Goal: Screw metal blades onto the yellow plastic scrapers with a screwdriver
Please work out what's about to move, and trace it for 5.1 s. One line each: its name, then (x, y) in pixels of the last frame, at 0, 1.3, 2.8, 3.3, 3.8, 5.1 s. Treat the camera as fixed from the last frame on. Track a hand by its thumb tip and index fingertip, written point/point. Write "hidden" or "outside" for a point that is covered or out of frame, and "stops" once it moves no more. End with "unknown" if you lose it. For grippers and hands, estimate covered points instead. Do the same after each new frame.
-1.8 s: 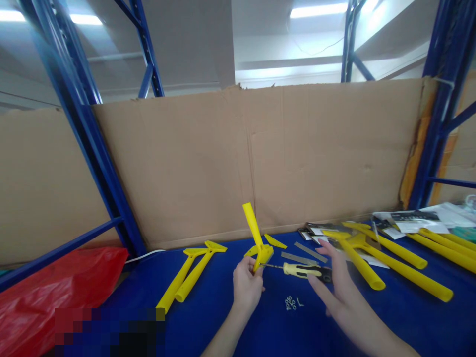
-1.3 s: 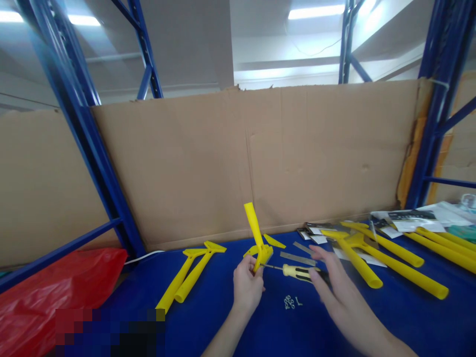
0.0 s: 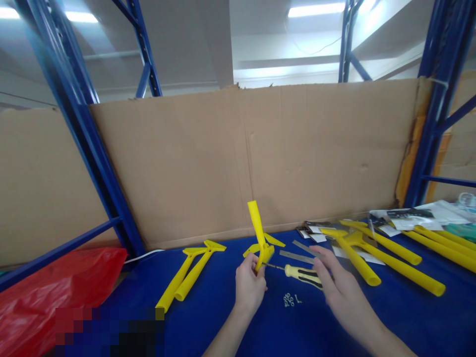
yellow plastic scraper: (259, 232) (261, 233) (248, 228) (250, 227) (263, 229) (254, 295)
yellow and black screwdriver: (301, 275) (301, 267) (324, 262) (334, 262) stops
left hand: (264, 265)/(261, 266) (265, 265)/(261, 266) (267, 254)/(257, 255) (271, 256)/(259, 257) (251, 250)/(250, 243) (242, 248)/(245, 242)
right hand: (313, 261)/(309, 246) (311, 258)/(305, 251) (329, 260)/(330, 269) (289, 279)/(282, 278) (297, 297)/(291, 299) (293, 277)/(290, 282)

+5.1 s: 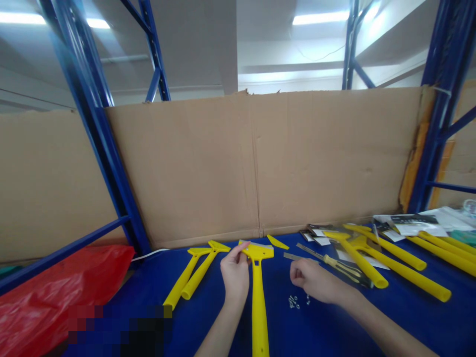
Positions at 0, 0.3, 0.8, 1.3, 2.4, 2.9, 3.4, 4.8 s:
yellow plastic scraper: (259, 296) (263, 297) (262, 298) (288, 295) (285, 297) (285, 297) (271, 299) (285, 301)
left hand: (247, 249)/(250, 243) (251, 249)/(253, 244) (251, 251)/(259, 247) (258, 254)/(267, 248) (256, 254)/(267, 249) (258, 255)/(268, 250) (253, 253)/(265, 248) (256, 255)/(264, 247)
right hand: (298, 279)/(294, 284) (273, 250)/(272, 253) (273, 260)/(273, 246) (278, 251)/(276, 237) (274, 249)/(274, 241) (278, 254)/(276, 243) (271, 253)/(272, 251) (276, 251)/(276, 248)

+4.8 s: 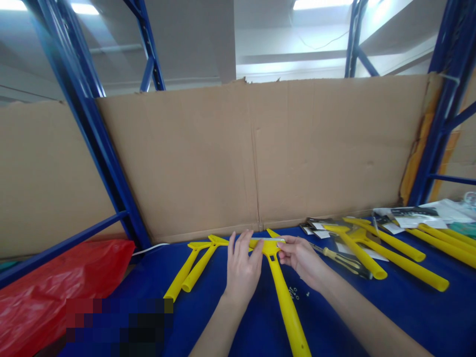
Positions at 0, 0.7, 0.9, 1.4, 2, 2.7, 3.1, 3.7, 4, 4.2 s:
yellow plastic scraper: (284, 293) (274, 233) (245, 231) (248, 236) (255, 236) (258, 235) (256, 232) (246, 231) stops
yellow and black screwdriver: (338, 258) (338, 258) (338, 258) (338, 258) (338, 258) (338, 258) (338, 258) (333, 255) (314, 256) (307, 265)
left hand: (255, 248)/(263, 241) (266, 254)/(270, 252) (265, 253)/(264, 251) (266, 262)/(264, 255) (280, 264)/(278, 259) (286, 265)/(281, 259) (283, 262)/(278, 258) (270, 257)/(265, 251) (266, 256)/(261, 251) (265, 258)/(263, 251)
right hand: (275, 245)/(275, 241) (280, 239)/(277, 242) (290, 260)/(288, 260) (307, 274)/(304, 282) (274, 255)/(273, 254) (279, 260)/(272, 247) (274, 256)/(275, 253) (338, 254)/(324, 245) (318, 257)/(305, 245) (312, 268)/(297, 258)

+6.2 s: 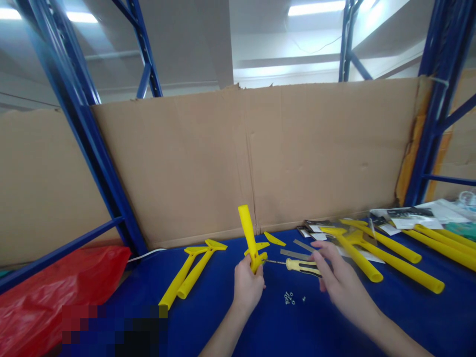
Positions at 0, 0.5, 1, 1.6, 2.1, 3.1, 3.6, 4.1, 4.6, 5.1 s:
right hand: (311, 256)/(309, 244) (308, 263)/(307, 246) (309, 257)/(309, 260) (314, 253)/(310, 249) (312, 255)/(308, 240) (311, 256)/(314, 233) (311, 255)/(311, 236) (310, 255)/(306, 244) (311, 257)/(307, 238) (308, 258)/(310, 235)

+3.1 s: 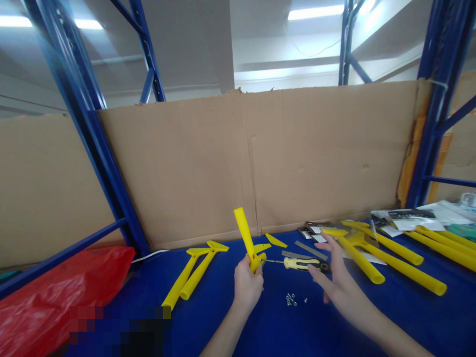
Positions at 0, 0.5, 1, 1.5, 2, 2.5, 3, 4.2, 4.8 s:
yellow plastic scraper: (247, 237) (249, 237) (252, 237) (249, 236) (245, 236) (249, 236) (252, 237) (252, 236) (256, 235)
right hand: (312, 257)/(315, 234) (312, 256)/(312, 237) (312, 256)/(307, 245) (312, 259)/(308, 239) (310, 259)/(312, 236) (314, 254)/(310, 243) (310, 261)/(305, 244) (309, 259)/(299, 253) (314, 255)/(304, 262)

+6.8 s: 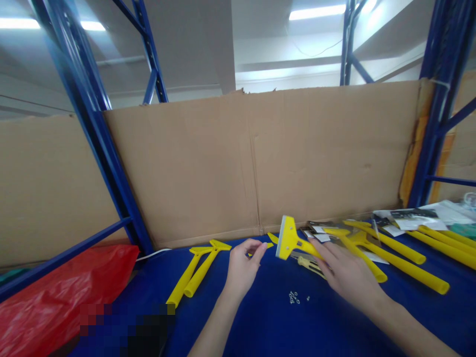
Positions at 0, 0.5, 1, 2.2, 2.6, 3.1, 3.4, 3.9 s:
yellow plastic scraper: (309, 248) (348, 244) (365, 274) stops
yellow plastic scraper: (204, 268) (216, 256) (244, 271) (269, 293) (274, 294) (273, 293) (277, 293) (284, 295)
metal blade: (301, 255) (301, 255) (301, 254) (278, 240) (273, 244) (275, 244) (275, 245) (278, 250)
left hand: (265, 243)/(266, 250) (217, 263)/(217, 255) (249, 245)/(249, 250) (277, 255)/(276, 254) (281, 255)/(278, 255) (279, 254)/(277, 255) (282, 254)/(280, 256) (269, 242)/(276, 252)
right hand: (317, 254)/(307, 239) (347, 243)/(342, 235) (313, 259)/(309, 260) (289, 241)/(286, 243) (286, 248)/(279, 244) (286, 247)/(282, 247) (285, 244)/(284, 247) (281, 248)/(278, 253)

